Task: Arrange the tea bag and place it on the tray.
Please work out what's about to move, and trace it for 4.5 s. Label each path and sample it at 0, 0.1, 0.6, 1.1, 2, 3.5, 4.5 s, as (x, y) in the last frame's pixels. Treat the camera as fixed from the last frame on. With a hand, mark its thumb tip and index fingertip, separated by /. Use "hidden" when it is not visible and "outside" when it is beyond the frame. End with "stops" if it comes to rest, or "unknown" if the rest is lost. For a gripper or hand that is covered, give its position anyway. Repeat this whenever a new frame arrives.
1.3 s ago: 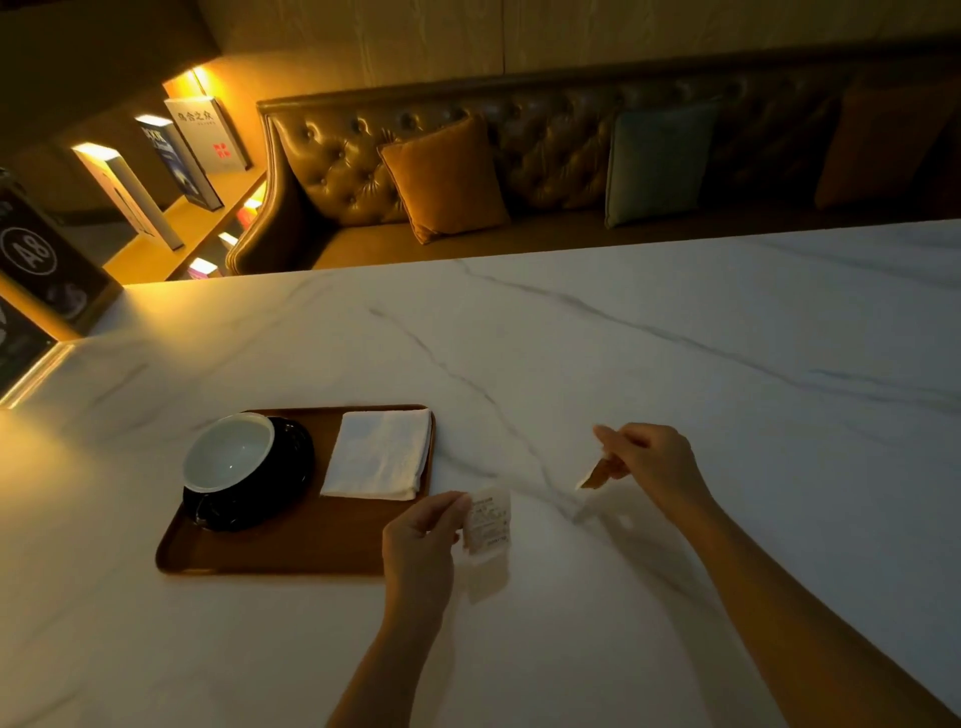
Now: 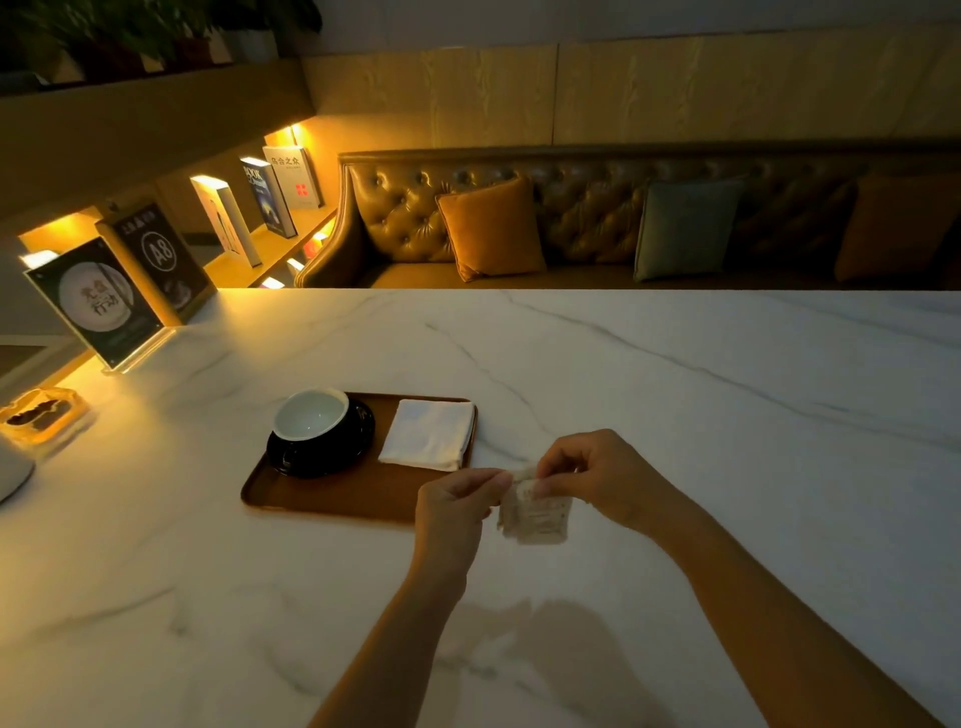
brown and white tea bag packet: (538, 510) (540, 512) (539, 526) (535, 528) (556, 566) (417, 519) (419, 498)
left hand: (507, 474)/(518, 473) (511, 477)/(524, 478) (517, 489)/(527, 485) (509, 487)/(528, 487) (530, 499)/(548, 501) (404, 491)/(408, 491) (403, 469)/(403, 469)
right hand: (529, 487)/(534, 483) (530, 482)/(532, 482) (527, 489)/(533, 492) (532, 492)/(532, 493) (572, 536)/(577, 537) (430, 491)/(432, 489) (431, 470)/(438, 471)

